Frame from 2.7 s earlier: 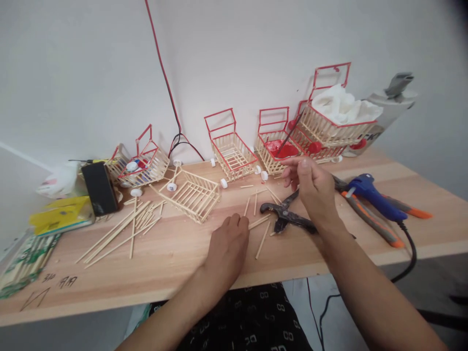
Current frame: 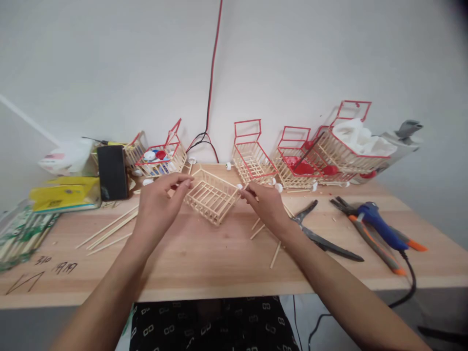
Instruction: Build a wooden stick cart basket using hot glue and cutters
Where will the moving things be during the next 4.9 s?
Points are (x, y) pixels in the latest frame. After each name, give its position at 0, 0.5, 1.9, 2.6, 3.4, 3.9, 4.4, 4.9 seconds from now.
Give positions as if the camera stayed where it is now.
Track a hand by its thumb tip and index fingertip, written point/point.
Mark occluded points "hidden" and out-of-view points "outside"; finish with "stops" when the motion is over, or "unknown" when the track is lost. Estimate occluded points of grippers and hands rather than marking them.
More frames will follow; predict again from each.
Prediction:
thin wooden stick: (188, 179) (174, 201) (228, 208) (224, 209) (200, 211) (183, 213) (174, 214) (178, 216)
short wooden stick: (250, 192) (251, 188) (256, 193) (244, 200) (250, 199) (227, 234) (205, 242) (205, 242)
left hand: (189, 183)/(194, 183) (173, 202)/(171, 209) (233, 197)/(226, 196) (223, 202)/(217, 213) (195, 185)/(200, 189) (184, 211)/(188, 211) (160, 221)/(166, 219) (171, 216)/(178, 216)
right hand: (242, 190)/(247, 199) (247, 191)/(248, 198) (240, 196)/(243, 201) (235, 198)/(232, 202) (243, 199)/(243, 204) (223, 238)/(219, 239) (226, 219)/(218, 212) (225, 210)/(225, 210)

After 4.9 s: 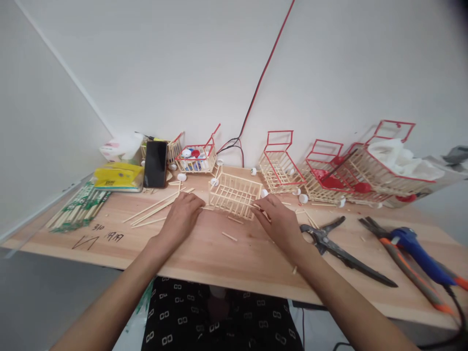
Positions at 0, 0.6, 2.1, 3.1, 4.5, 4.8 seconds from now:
thin wooden stick: (207, 209) (193, 201) (209, 190) stops
left hand: (201, 208)/(206, 209) (190, 206)/(195, 204) (210, 185)/(209, 190) (211, 196)/(213, 193) (214, 200)/(212, 198) (214, 200)/(212, 198)
right hand: (254, 209)/(252, 209) (268, 206)/(261, 195) (274, 197)/(262, 193) (270, 202)/(259, 196) stops

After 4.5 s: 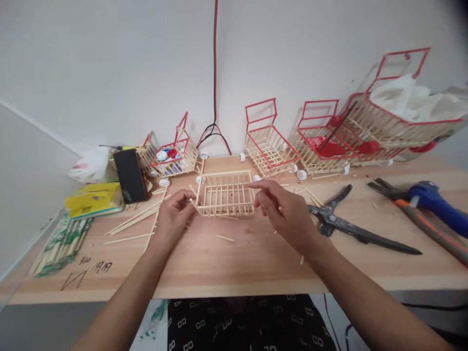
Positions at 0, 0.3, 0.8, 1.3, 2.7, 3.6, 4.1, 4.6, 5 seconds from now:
right hand: (259, 196)/(250, 187) (258, 197)/(249, 188) (258, 198)/(248, 189) (256, 198)/(246, 191) (196, 192)/(196, 193) stops

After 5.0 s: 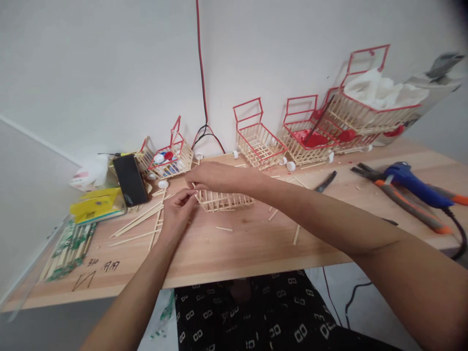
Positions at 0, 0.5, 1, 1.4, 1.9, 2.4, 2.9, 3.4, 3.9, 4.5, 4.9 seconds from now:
unpainted wooden stick cart basket: (224, 197) (224, 196) (226, 197) (227, 197) (222, 191) (217, 195) (211, 193) (209, 199) (212, 191) (209, 187) (206, 190)
thin wooden stick: (197, 194) (197, 193) (199, 194) (199, 194) (196, 193) (179, 190) (177, 191) (172, 196) (175, 202) (182, 191) (183, 186)
left hand: (199, 195)/(200, 194) (200, 195)/(201, 195) (203, 195)/(203, 196) (203, 195)/(203, 195) (199, 193)/(200, 196) (183, 191)/(186, 193) (182, 193)/(185, 197) (177, 195)/(176, 198) (175, 197)/(179, 196) (184, 196)/(184, 205) (186, 201)/(186, 204)

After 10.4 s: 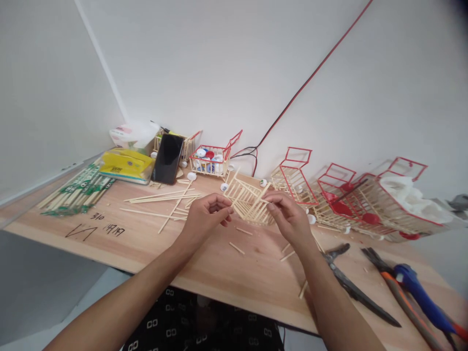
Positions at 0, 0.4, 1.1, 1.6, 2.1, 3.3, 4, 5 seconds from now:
thin wooden stick: (238, 196) (238, 196) (238, 196) (238, 197) (238, 196) (248, 203) (247, 204) (252, 203)
left hand: (235, 210)/(230, 207) (234, 210)/(230, 207) (233, 210)/(229, 207) (234, 210)/(229, 207) (234, 210)/(229, 207) (242, 216)/(240, 214) (242, 215)/(241, 212) (248, 214)/(247, 212)

